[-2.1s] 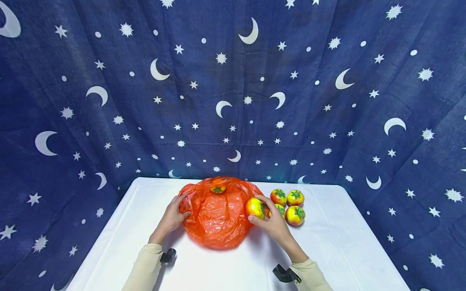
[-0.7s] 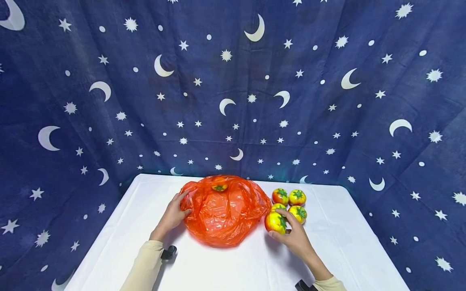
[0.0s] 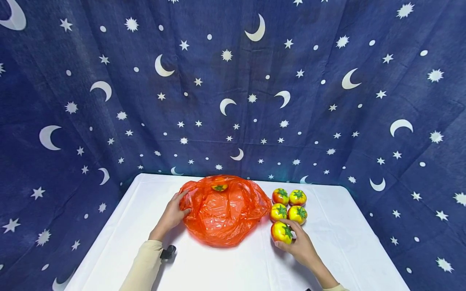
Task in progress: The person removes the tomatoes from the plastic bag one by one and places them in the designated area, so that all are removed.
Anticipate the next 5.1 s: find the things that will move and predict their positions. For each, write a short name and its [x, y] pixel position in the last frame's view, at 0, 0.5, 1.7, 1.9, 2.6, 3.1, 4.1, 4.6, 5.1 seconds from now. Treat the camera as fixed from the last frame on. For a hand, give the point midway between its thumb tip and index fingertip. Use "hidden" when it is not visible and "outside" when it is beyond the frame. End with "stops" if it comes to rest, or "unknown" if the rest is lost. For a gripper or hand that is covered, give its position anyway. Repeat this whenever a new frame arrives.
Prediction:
right hand: [279, 232] [280, 234] [279, 238] [280, 237] [282, 234] [287, 227] [271, 216] [256, 214] [242, 208]

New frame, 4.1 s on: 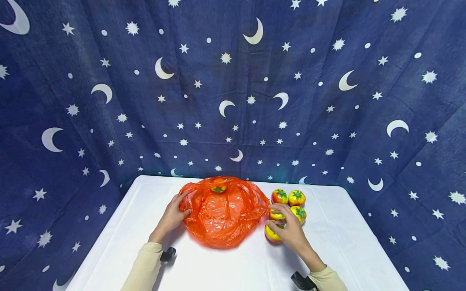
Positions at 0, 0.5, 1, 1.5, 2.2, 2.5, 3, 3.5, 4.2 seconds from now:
right hand: [270, 216] [255, 214] [242, 208] [230, 198] [221, 188] [219, 190] [220, 190] [219, 187] [219, 185]

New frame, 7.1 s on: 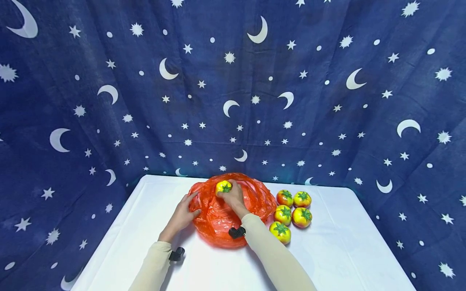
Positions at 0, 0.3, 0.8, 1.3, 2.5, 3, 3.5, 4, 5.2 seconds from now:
yellow-red tomato: [224, 188] [222, 187] [222, 185] [222, 190] [240, 199] [249, 205] [260, 209] [271, 212] [294, 221]
right hand: [224, 189] [223, 187] [222, 185] [222, 190] [240, 197] [247, 203] [259, 208] [271, 211] [294, 218]

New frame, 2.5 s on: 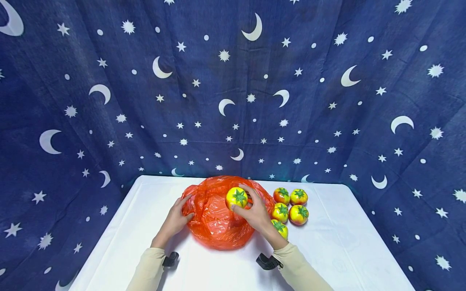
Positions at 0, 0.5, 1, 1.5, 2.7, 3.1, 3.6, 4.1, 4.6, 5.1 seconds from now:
yellow-red tomato: [237, 198] [246, 204] [257, 208] [268, 211] [291, 219] [298, 223] [300, 230] [300, 232] stops
right hand: [236, 197] [244, 202] [256, 207] [268, 209] [291, 215] [299, 220] [303, 226] stops

